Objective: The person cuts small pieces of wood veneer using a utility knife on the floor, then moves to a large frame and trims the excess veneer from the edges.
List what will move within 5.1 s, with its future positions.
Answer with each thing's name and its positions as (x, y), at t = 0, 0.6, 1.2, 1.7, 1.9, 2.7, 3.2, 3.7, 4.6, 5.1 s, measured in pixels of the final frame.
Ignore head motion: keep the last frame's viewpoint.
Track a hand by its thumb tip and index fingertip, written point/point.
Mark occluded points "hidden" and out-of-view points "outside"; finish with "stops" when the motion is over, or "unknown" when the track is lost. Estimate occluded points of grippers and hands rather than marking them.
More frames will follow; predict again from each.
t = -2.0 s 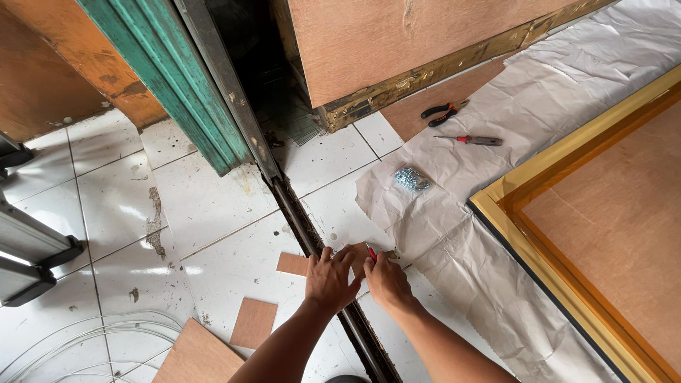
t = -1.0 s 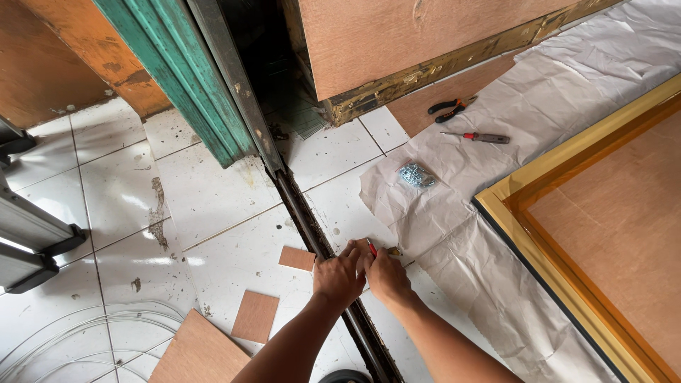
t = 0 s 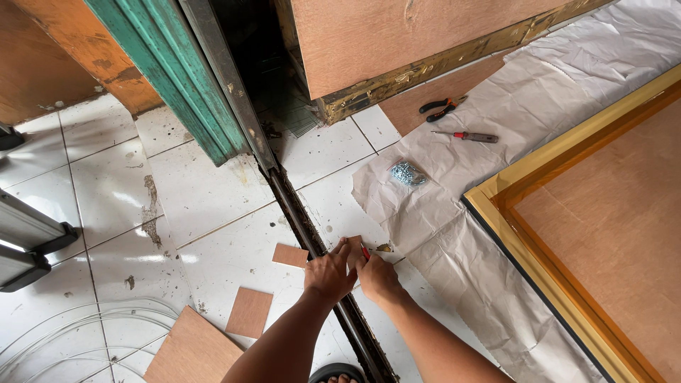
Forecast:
red utility knife: (365, 253) (372, 278) (391, 270) (392, 275) (389, 264) (449, 270) (540, 299) (433, 307) (376, 253) (372, 248)
small rectangular veneer piece: (353, 248) (357, 252) (361, 277) (377, 290) (363, 271) (413, 270) (448, 257) (366, 247) (365, 257) (362, 254)
left hand: (354, 270)/(347, 257) (353, 270)/(348, 245) (360, 280)/(353, 266) (374, 296)/(380, 281) (370, 272)/(369, 264) (417, 265)/(417, 247) (455, 258)/(457, 241) (357, 251)/(356, 238) (364, 279)/(360, 260) (366, 278)/(361, 259)
right hand: (360, 257)/(369, 266) (370, 282)/(374, 295) (375, 283)/(377, 274) (383, 296)/(374, 288) (373, 281)/(375, 278) (426, 284)/(425, 279) (513, 295)/(517, 314) (426, 311)/(422, 318) (371, 258)/(378, 266) (370, 254)/(377, 260)

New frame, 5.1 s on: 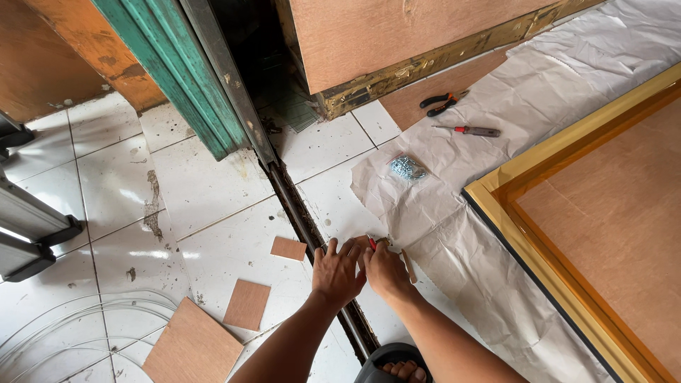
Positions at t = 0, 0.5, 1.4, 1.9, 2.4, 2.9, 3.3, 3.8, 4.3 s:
red utility knife: (371, 244) (370, 243) (371, 253) (381, 279) (407, 268) (403, 263) (410, 256) (442, 262) (524, 210)
small rectangular veneer piece: (360, 249) (360, 248) (361, 249) (364, 253) (373, 276) (386, 279) (385, 264) (388, 251) (490, 204)
left hand: (363, 272)/(359, 254) (363, 268)/(360, 253) (361, 269)/(358, 257) (364, 269)/(360, 246) (371, 284)/(363, 256) (389, 287)/(385, 277) (391, 268)/(386, 256) (395, 257)/(387, 242) (504, 213)/(491, 202)
right hand: (368, 250)/(376, 257) (368, 250)/(378, 256) (365, 261)/(375, 269) (380, 285)/(385, 295) (387, 278)/(391, 276) (386, 274)/(396, 277) (390, 268)/(393, 261) (416, 271)/(428, 284) (503, 212)/(501, 222)

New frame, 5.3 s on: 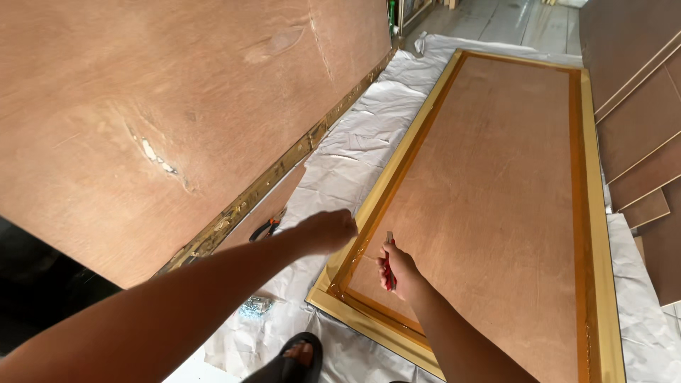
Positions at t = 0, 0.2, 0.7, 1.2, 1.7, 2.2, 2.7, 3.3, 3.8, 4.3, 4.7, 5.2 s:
red utility knife: (389, 266) (385, 261) (399, 238) (390, 195) (391, 189) (392, 190) (393, 191) (395, 189) (397, 192) (324, 215) (307, 220) (299, 217)
small rectangular veneer piece: (354, 229) (363, 220) (376, 205) (378, 199) (377, 197) (378, 198) (378, 198) (378, 196) (375, 198) (282, 224) (283, 224) (279, 219)
left hand: (355, 225)/(350, 233) (347, 224)/(349, 218) (373, 204)/(372, 205) (378, 203)/(376, 196) (370, 200)/(376, 193) (373, 205)/(378, 194) (373, 204)/(375, 191) (374, 201)/(372, 191) (370, 202)/(372, 199) (278, 233)/(277, 230) (277, 234)/(275, 229) (279, 224)/(270, 220)
right hand: (381, 244)/(380, 252) (383, 241)/(379, 247) (398, 224)/(398, 232) (382, 191)/(389, 191) (382, 189)/(388, 191) (381, 191)/(390, 190) (380, 191)/(390, 189) (386, 187)/(392, 189) (386, 195)/(391, 194) (312, 217)/(314, 221) (301, 224)/(303, 227) (291, 219)/(294, 224)

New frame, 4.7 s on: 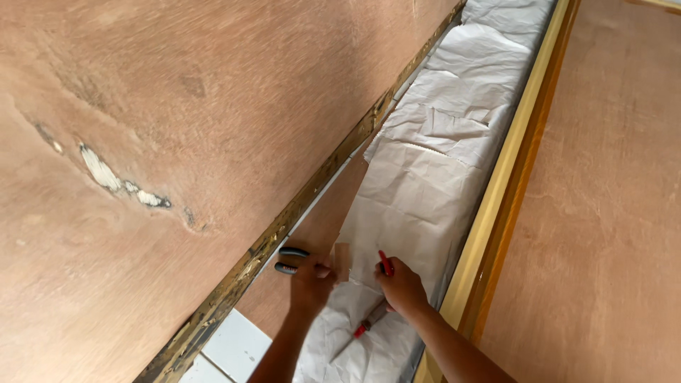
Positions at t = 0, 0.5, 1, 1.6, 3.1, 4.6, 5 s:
red utility knife: (385, 264) (371, 258) (361, 246) (346, 240) (349, 253) (431, 248) (446, 254)
small rectangular veneer piece: (342, 262) (335, 252) (341, 249) (335, 243) (338, 246) (410, 262) (421, 266)
left hand: (333, 277)/(330, 269) (334, 261)/(320, 252) (339, 262)/(336, 245) (343, 262)/(333, 244) (343, 257)/(330, 250) (411, 253)/(407, 244) (424, 255)/(419, 250)
right hand: (378, 273)/(376, 273) (361, 262)/(363, 266) (353, 250)/(353, 256) (346, 243)/(351, 255) (347, 252)/(356, 265) (413, 264)/(419, 267) (423, 268)/(433, 273)

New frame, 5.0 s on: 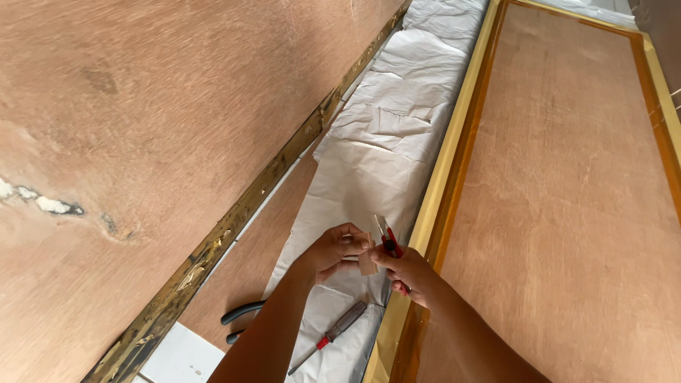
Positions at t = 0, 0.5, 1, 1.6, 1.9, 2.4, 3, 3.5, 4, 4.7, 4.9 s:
red utility knife: (389, 243) (390, 251) (416, 247) (408, 243) (413, 249) (420, 257) (461, 198) (459, 188) (457, 178) stops
small rectangular veneer piece: (367, 256) (353, 233) (391, 234) (383, 257) (379, 250) (395, 230) (444, 202) (442, 195) stops
left hand: (370, 245)/(365, 241) (354, 224)/(351, 217) (395, 224)/(392, 220) (388, 244)/(385, 238) (383, 237)/(376, 234) (396, 220)/(392, 216) (440, 206)/(444, 185) (437, 213)/(437, 205) stops
right hand: (369, 257)/(379, 262) (364, 257)/(372, 270) (401, 242)/(401, 256) (393, 232)/(397, 252) (399, 237)/(400, 260) (399, 264)/(405, 273) (448, 203)/(446, 214) (443, 192)/(451, 188) (443, 185)/(445, 185) (449, 193)/(453, 179) (445, 187)/(450, 181)

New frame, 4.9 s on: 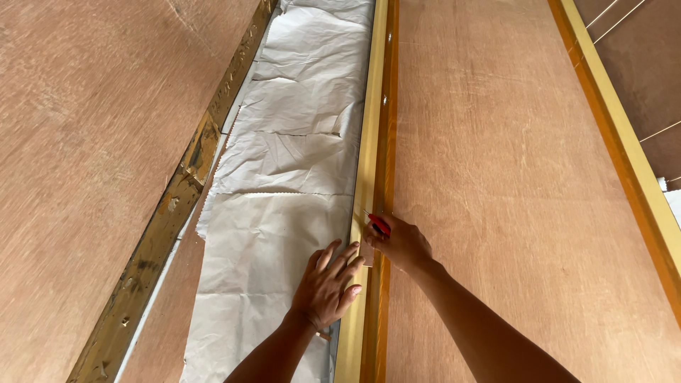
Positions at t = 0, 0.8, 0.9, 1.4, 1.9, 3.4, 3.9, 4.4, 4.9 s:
red utility knife: (379, 223) (379, 219) (381, 218) (378, 217) (417, 221) (375, 227) (376, 227) (393, 228) (392, 227)
small rectangular veneer piece: (367, 250) (366, 248) (366, 248) (366, 249) (367, 247) (313, 247) stops
left hand: (358, 285)/(362, 258) (355, 281)/(363, 258) (356, 281)/(364, 258) (357, 281)/(364, 259) (360, 284)/(366, 258) (346, 301)/(349, 258) stops
right hand: (366, 236)/(372, 220) (363, 237)/(368, 226) (364, 232)/(370, 228) (368, 234)/(369, 230) (399, 221)/(395, 221) (374, 232)/(382, 228) (376, 235)/(386, 231) (390, 236)/(399, 230) (391, 230)/(405, 232)

